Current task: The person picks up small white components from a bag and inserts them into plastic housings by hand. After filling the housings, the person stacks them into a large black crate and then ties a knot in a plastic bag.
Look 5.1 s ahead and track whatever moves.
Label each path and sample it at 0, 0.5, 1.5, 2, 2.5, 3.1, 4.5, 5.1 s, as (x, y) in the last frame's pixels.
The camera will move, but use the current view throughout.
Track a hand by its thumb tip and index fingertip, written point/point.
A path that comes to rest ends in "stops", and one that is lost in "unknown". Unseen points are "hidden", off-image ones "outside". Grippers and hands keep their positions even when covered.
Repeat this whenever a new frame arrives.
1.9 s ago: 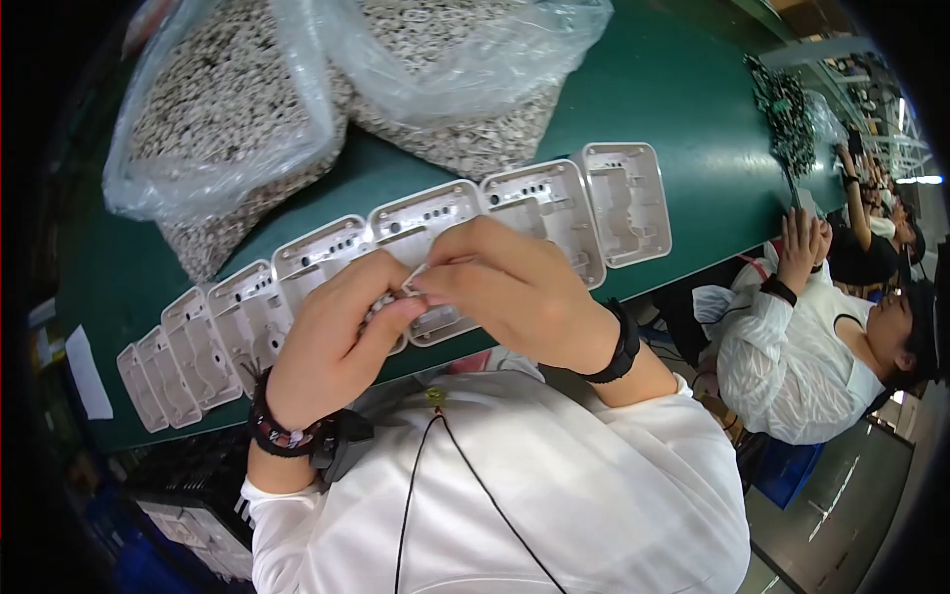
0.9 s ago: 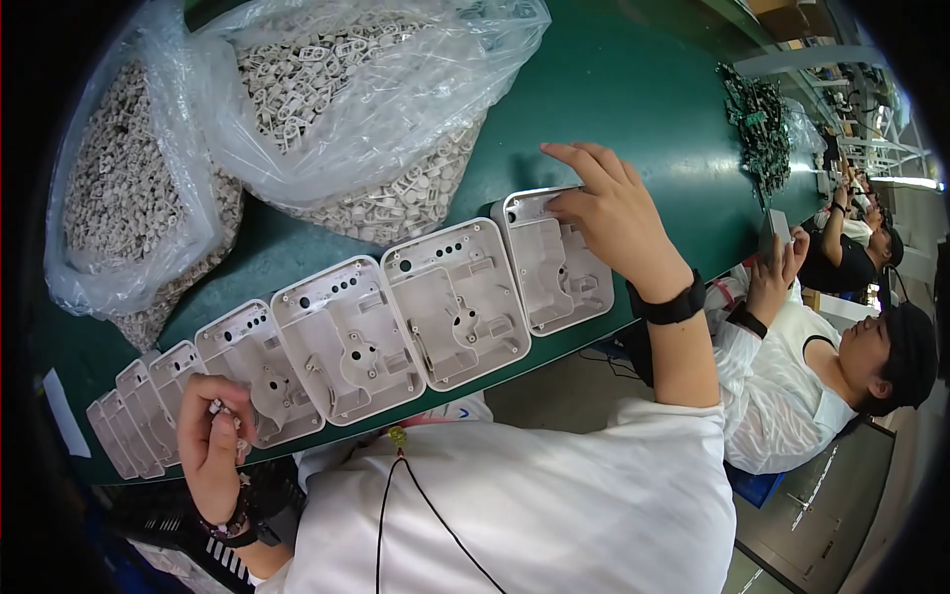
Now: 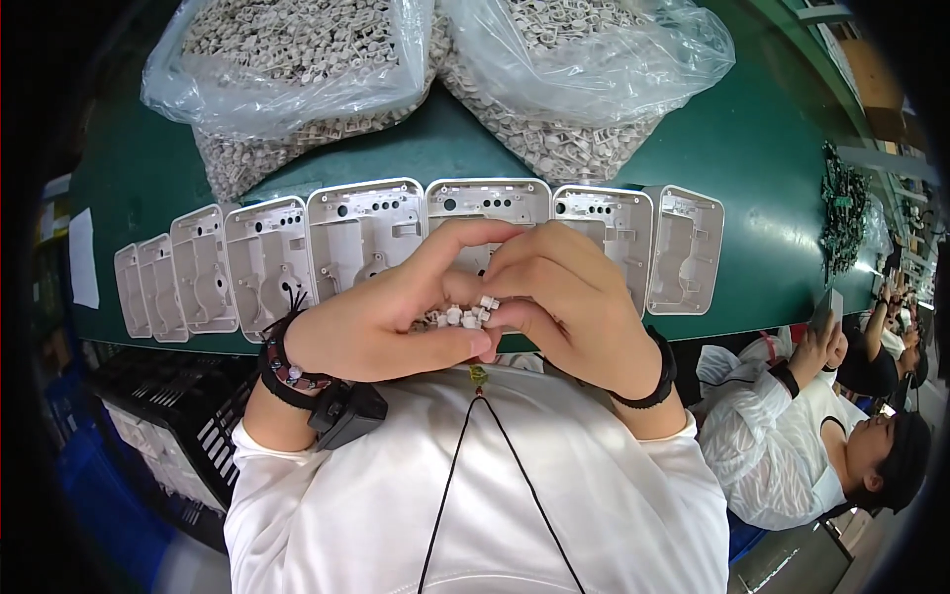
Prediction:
handful of small white components: (457, 315) (442, 279) (392, 270) (364, 274) (377, 278) (348, 315) (614, 326) (642, 308)
few small white plastic buttons: hidden hidden hidden hidden hidden outside (701, 320) hidden
left hand: (486, 345)/(516, 231) (462, 287)/(466, 281) (418, 277)/(427, 265) (388, 279)/(397, 265) (389, 284)/(402, 258) (370, 320)/(381, 294) (649, 338)/(644, 311) (682, 330)/(657, 371)
right hand: (496, 319)/(488, 290) (513, 287)/(504, 265) (634, 213)/(639, 208) (617, 218)/(617, 210) (657, 65)/(641, 38) outside (703, 342)/(693, 321) (664, 361)/(682, 343)

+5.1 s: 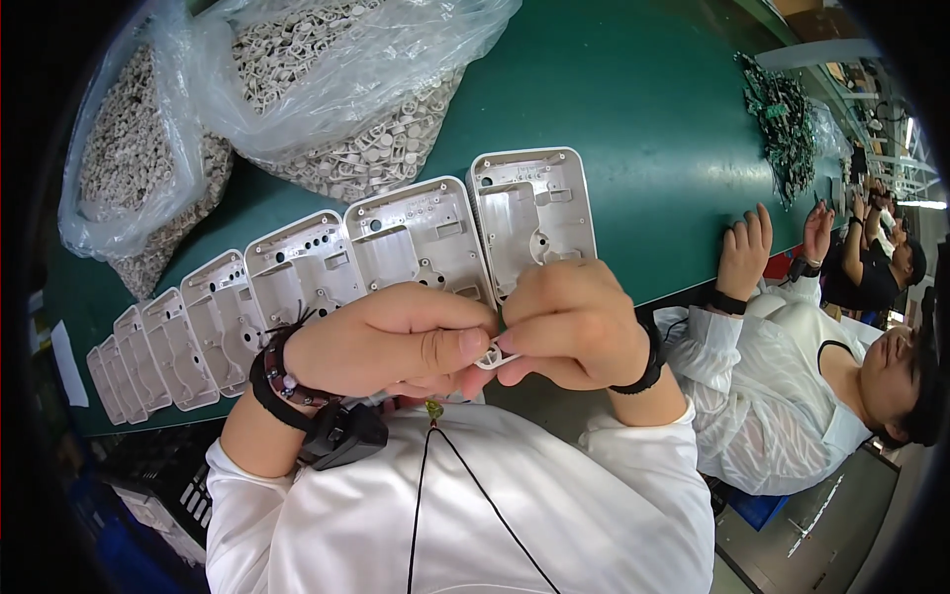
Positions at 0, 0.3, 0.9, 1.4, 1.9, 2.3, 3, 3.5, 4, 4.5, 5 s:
handful of small white components: (443, 312) (454, 297) (412, 303) (377, 308) (347, 328) hidden hidden (256, 339) (243, 345) hidden hidden
few small white plastic buttons: hidden hidden hidden (477, 209) (381, 320) hidden hidden (306, 274) hidden hidden hidden
left hand: (484, 329)/(477, 383) (505, 314)/(514, 326) (464, 305)/(491, 258) (446, 306)/(442, 265) (391, 326)/(377, 293) (375, 325)/(366, 283) (362, 336)/(358, 286) (276, 322)/(261, 307) (263, 332)/(253, 320) (267, 340)/(256, 313) unknown
right hand: (487, 369)/(491, 345) (566, 302)/(561, 285) (533, 179)/(509, 179) (498, 133)/(405, 147) (353, 339)/(334, 288) (405, 247)/(395, 235) (352, 179)/(340, 199) (280, 227)/(265, 198) (250, 272)/(226, 218) (270, 272)/(257, 265) (287, 253)/(279, 249)

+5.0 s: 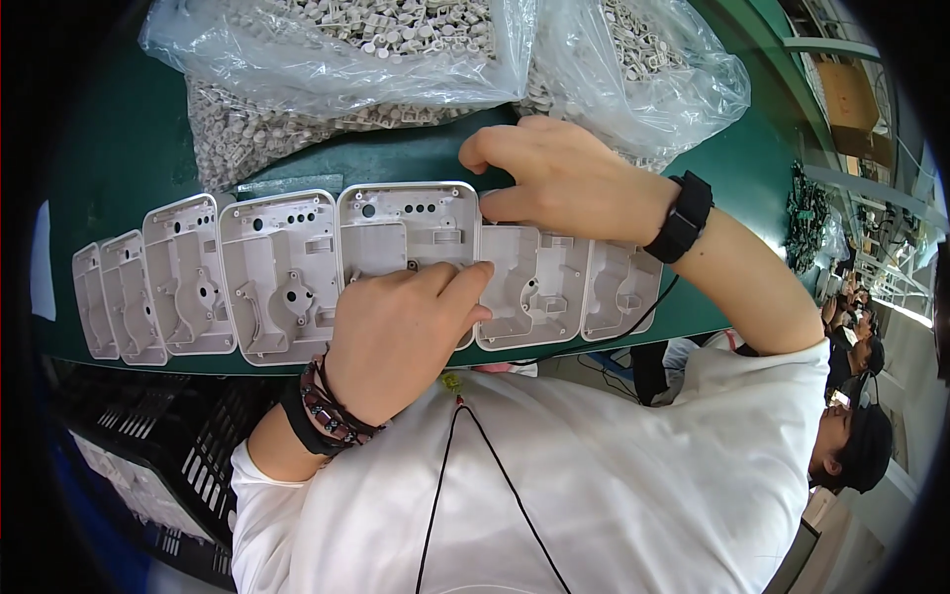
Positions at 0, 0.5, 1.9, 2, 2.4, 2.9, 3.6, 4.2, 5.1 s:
handful of small white components: hidden hidden hidden hidden (300, 356) (428, 272) (464, 343) (436, 311) (387, 238)
right hand: (511, 213)/(498, 204) (534, 186)/(499, 177) (411, 209)/(394, 202) (418, 217)/(395, 208) (347, 336)/(317, 313) (475, 323)/(480, 299) (516, 348)/(526, 357) (507, 325)/(516, 328) (493, 295)/(503, 294)

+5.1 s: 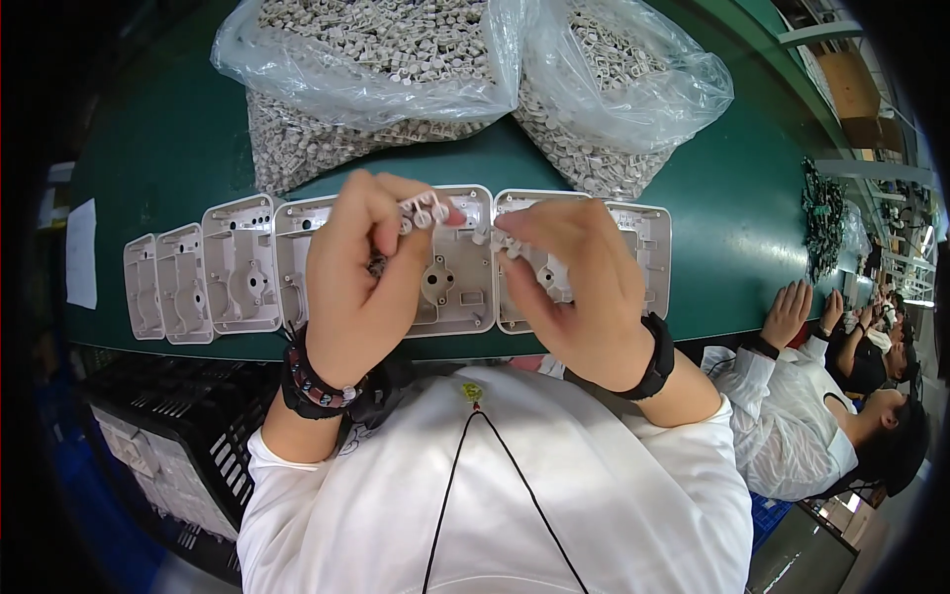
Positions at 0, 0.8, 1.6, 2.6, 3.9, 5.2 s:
handful of small white components: (416, 217) (448, 280) (347, 286) hidden (256, 320) hidden
left hand: (440, 237)/(414, 219) (494, 268)/(488, 251) (386, 264)/(386, 256) (464, 364)/(465, 345) (279, 295)/(279, 294) (235, 280)/(241, 276)
right hand: (504, 269)/(508, 257) (556, 245)/(557, 232) (575, 230)/(560, 214) (512, 355)/(500, 334) (464, 210)/(463, 199) (478, 241)/(458, 201)

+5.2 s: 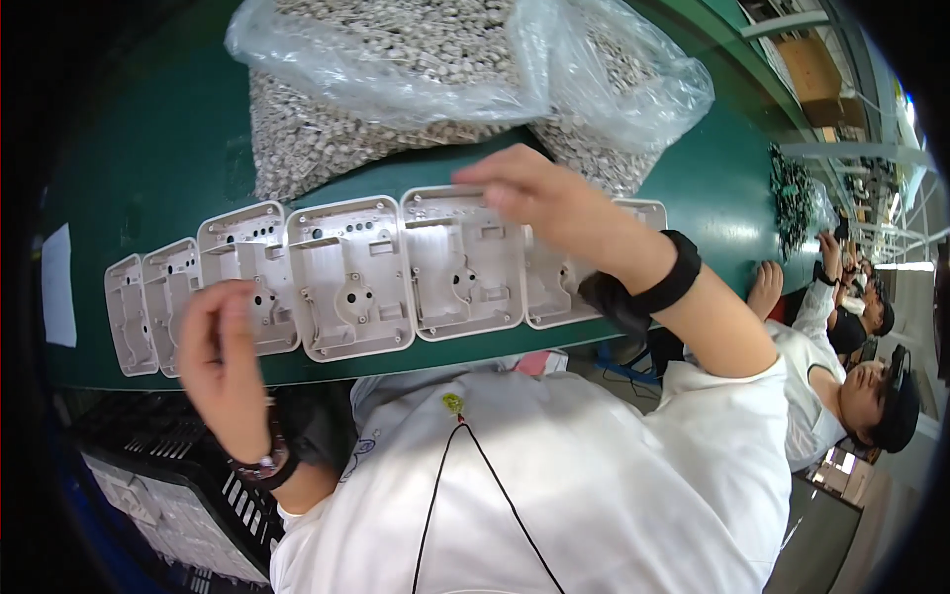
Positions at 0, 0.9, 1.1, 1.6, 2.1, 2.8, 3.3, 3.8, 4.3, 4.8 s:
white plastic housing: (643, 220) (679, 249) (690, 234) hidden hidden hidden hidden hidden hidden hidden
white plastic housing: (564, 276) (593, 253) (610, 248) (787, 248) stops
white plastic housing: (463, 264) (463, 264) (463, 264) (489, 272) (487, 280) (490, 274) (650, 254) (726, 213) (746, 211) (746, 211)
white plastic housing: (350, 278) (350, 278) (350, 278) (350, 278) (350, 278) (350, 278) (362, 273) (496, 258) (610, 277) (651, 262)
white plastic housing: (248, 264) (248, 264) (248, 264) (248, 264) (248, 264) (248, 264) (252, 280) (364, 261) (515, 260) (554, 252)
white plastic housing: (171, 297) (171, 297) (171, 297) (171, 297) (171, 297) (171, 297) (177, 312) (238, 300) (408, 251) (429, 234)
white plastic housing: (129, 315) (129, 315) (129, 315) (129, 315) (129, 315) (129, 315) (126, 314) (150, 300) (249, 262) (317, 267)
left hand: (241, 301)/(247, 296) (392, 327)/(372, 302) (371, 316)/(349, 288) (123, 311)/(101, 328) (112, 318)/(112, 334) (113, 321)/(115, 333) (122, 317)/(125, 337) (159, 321)/(153, 352) (249, 300)/(231, 303) (606, 215)/(590, 144)
right hand: (495, 241)/(471, 202) (564, 329)/(575, 264) (580, 317)/(599, 260) (483, 372)/(468, 298) (487, 307)/(476, 229) (481, 366)/(465, 303) (648, 295)/(641, 259) (702, 229)/(700, 210) (642, 312)/(641, 275) (554, 296)/(572, 221)

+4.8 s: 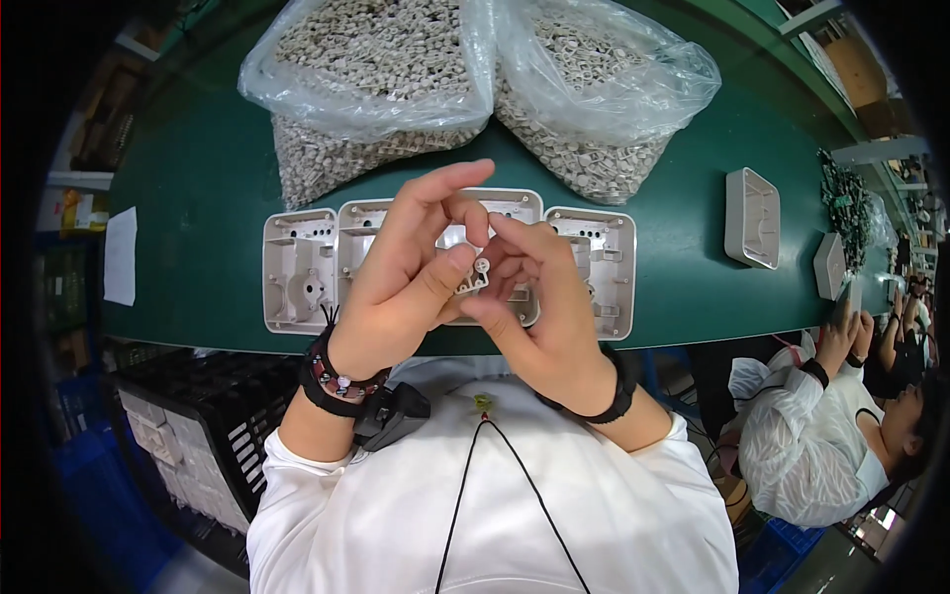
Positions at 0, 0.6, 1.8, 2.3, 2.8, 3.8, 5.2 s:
handful of small white components: (471, 273) (457, 288) (412, 269) (417, 261) (422, 254) (443, 281) (348, 270)
left hand: (473, 247)/(489, 169) (513, 293)/(503, 281) (442, 251)/(452, 234) (438, 255)/(455, 216) (435, 267)/(446, 220) (464, 293)/(474, 264) (365, 269)/(355, 241)
right hand: (470, 301)/(480, 240) (542, 276)/(545, 261) (616, 247)/(614, 240) (631, 259)/(614, 244) (639, 254)/(617, 241) (485, 305)/(479, 280) (537, 224)/(541, 216)

